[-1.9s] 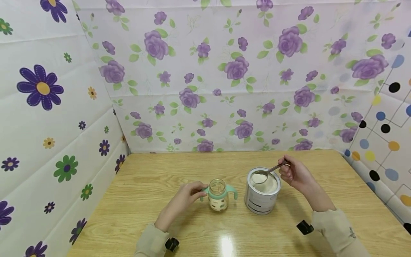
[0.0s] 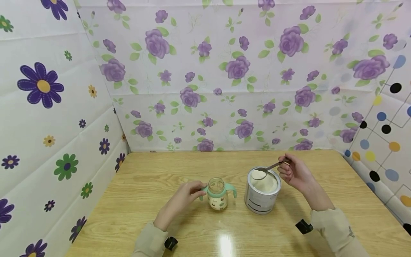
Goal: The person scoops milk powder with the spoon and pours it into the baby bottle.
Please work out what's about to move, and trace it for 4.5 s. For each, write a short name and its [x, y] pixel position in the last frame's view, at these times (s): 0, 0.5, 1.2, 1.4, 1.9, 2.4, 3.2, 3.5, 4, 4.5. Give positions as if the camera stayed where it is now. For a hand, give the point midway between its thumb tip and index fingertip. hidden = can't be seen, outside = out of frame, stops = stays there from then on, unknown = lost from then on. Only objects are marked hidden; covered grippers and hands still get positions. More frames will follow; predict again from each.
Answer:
dark brown spoon: [268, 169] [268, 169] [266, 168] [266, 168] [262, 167] [259, 167] [255, 168] [253, 168] [250, 168] [247, 169]
right hand: [279, 155] [278, 155] [277, 155] [276, 154] [273, 154] [269, 153] [266, 153] [263, 154] [261, 153] [257, 154]

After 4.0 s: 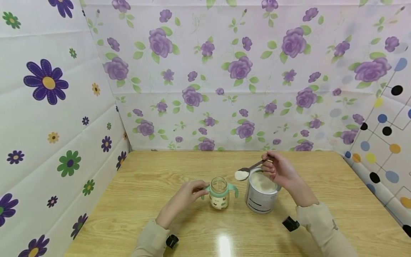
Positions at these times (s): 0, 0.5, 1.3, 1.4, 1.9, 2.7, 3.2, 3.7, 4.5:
dark brown spoon: [252, 168] [249, 168] [246, 170] [247, 170] [244, 170] [239, 170] [235, 170] [233, 172] [230, 173]
right hand: [262, 153] [259, 154] [256, 155] [256, 155] [254, 155] [249, 155] [246, 155] [243, 156] [240, 158]

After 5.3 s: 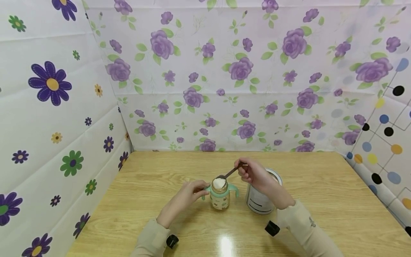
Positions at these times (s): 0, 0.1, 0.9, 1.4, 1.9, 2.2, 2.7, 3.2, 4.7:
dark brown spoon: [228, 175] [227, 176] [226, 181] [228, 184] [229, 180] [231, 175] [234, 170] [238, 170] [247, 169]
right hand: [235, 161] [232, 162] [226, 174] [229, 178] [234, 170] [240, 161] [246, 155] [250, 155] [259, 154]

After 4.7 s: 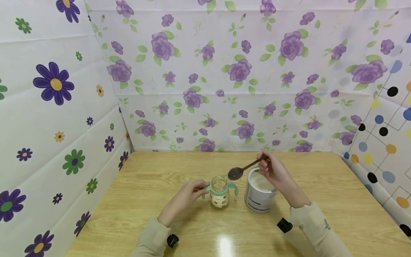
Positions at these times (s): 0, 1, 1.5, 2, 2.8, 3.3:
dark brown spoon: [245, 168] [258, 168] [272, 169] [272, 175] stops
right hand: [257, 153] [269, 153] [279, 152] [279, 157] [276, 160] [279, 159]

